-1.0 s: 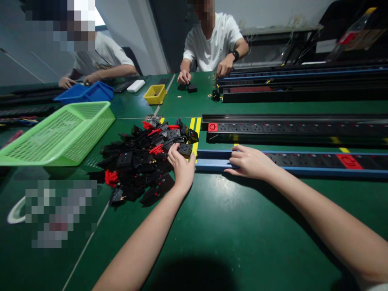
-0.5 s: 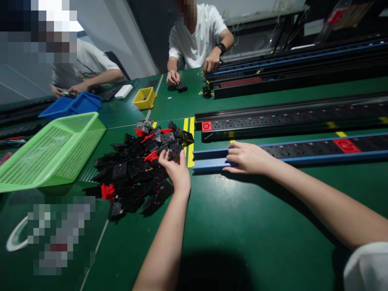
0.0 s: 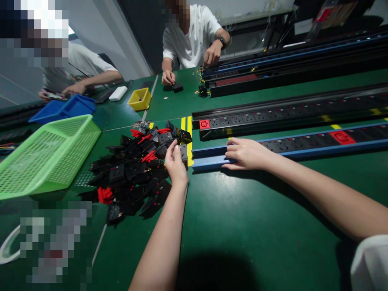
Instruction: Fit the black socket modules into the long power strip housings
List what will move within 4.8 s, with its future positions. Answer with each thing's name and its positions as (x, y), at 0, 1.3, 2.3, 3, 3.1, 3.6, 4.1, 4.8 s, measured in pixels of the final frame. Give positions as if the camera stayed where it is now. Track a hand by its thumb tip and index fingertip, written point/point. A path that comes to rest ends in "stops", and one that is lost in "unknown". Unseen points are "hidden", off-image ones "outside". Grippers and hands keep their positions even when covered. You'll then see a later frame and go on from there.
black socket module: (182, 153) (187, 157) (189, 158) (195, 157) (196, 157) (197, 156) (214, 155) (227, 154)
left hand: (177, 147)/(176, 142) (181, 151)/(184, 151) (194, 154)/(190, 148) (201, 155)/(190, 145) (200, 155)/(190, 145) (197, 154)/(191, 146) (207, 157)/(203, 156) (212, 161)/(213, 156)
right hand: (225, 167)/(231, 160) (225, 166)/(231, 160) (225, 166)/(231, 160) (224, 167)/(221, 142) (224, 167)/(222, 142) (225, 168)/(221, 143) (225, 167)/(219, 142) (230, 168)/(216, 143)

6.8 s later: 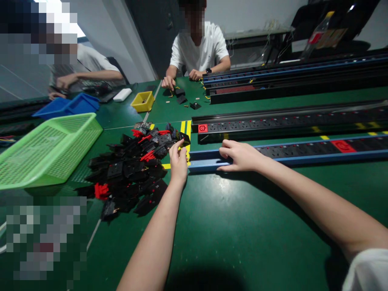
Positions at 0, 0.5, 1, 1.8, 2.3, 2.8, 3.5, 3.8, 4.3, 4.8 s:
black socket module: (184, 140) (184, 139) (185, 141) (184, 143) (185, 145) (185, 145) (184, 147) (183, 149) (180, 155) (185, 158)
left hand: (184, 148)/(183, 140) (188, 148)/(185, 139) (189, 148)/(186, 138) (184, 150)/(185, 142) (182, 150)/(185, 145) (184, 151)/(184, 140) (182, 150)/(180, 142) (175, 151)/(175, 145) (172, 153)/(178, 147) (179, 153)/(183, 152)

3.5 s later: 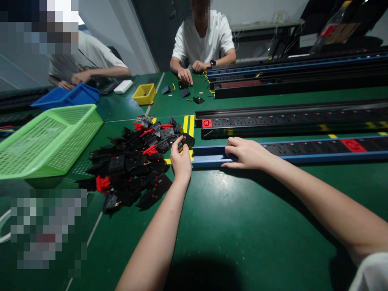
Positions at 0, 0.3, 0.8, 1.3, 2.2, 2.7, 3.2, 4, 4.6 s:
black socket module: (188, 141) (186, 144) (183, 150) (188, 153) stops
left hand: (186, 145)/(183, 137) (179, 145)/(178, 140) (176, 148)/(181, 142) (182, 148)/(186, 147) (182, 147)/(187, 144) (182, 147)/(188, 145) (184, 148)/(188, 144) (186, 149)/(186, 143) (190, 150)/(186, 143)

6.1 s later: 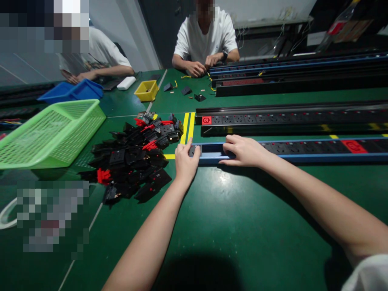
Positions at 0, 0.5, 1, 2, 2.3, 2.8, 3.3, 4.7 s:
black socket module: (195, 150) (205, 150) (223, 149) (226, 150) (226, 151) (228, 152) hidden hidden
left hand: (198, 147)/(193, 140) (206, 149)/(197, 143) (216, 155)/(211, 152) (203, 149)/(207, 149) (204, 149)/(206, 149) (203, 148)/(205, 148) (204, 148)/(206, 149) (175, 127)/(177, 124)
right hand: (221, 163)/(228, 154) (222, 162)/(227, 152) (222, 162)/(220, 141) (222, 163)/(217, 141) (222, 163)/(216, 144) (222, 163)/(219, 151) (220, 162)/(229, 152) (171, 111)/(174, 118)

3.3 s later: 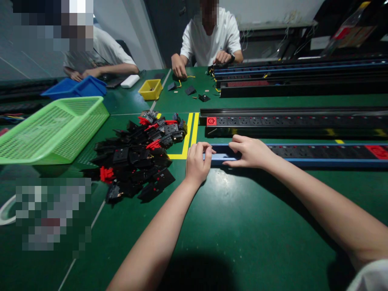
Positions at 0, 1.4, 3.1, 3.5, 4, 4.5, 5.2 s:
pile of black and red socket modules: (138, 157) (138, 152) (141, 160) (144, 159) (147, 163) (157, 152) (157, 152)
left hand: (210, 149)/(211, 150) (179, 127)/(181, 124) (127, 124)/(136, 125) (134, 122)/(142, 121) (113, 138)/(120, 142) (136, 118)/(131, 106) (188, 150)/(186, 146)
right hand: (225, 164)/(234, 154) (176, 111)/(179, 117) (168, 119)/(169, 119) (169, 116)/(171, 123) (175, 111)/(178, 117) (217, 148)/(214, 140) (229, 163)/(234, 142)

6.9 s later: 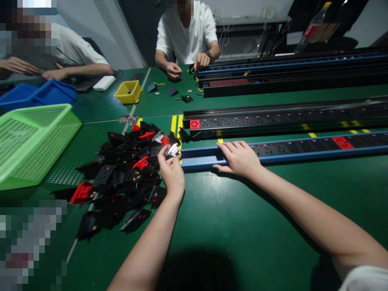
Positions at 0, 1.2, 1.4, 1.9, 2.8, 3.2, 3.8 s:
black socket module: (173, 151) (173, 153) (173, 153) (173, 154) (173, 153) (171, 153) (167, 158)
left hand: (177, 156)/(169, 146) (169, 154)/(167, 153) (173, 154)/(167, 151) (177, 157)/(166, 149) (175, 155)/(167, 147) (172, 156)/(152, 149) (174, 154)/(163, 151)

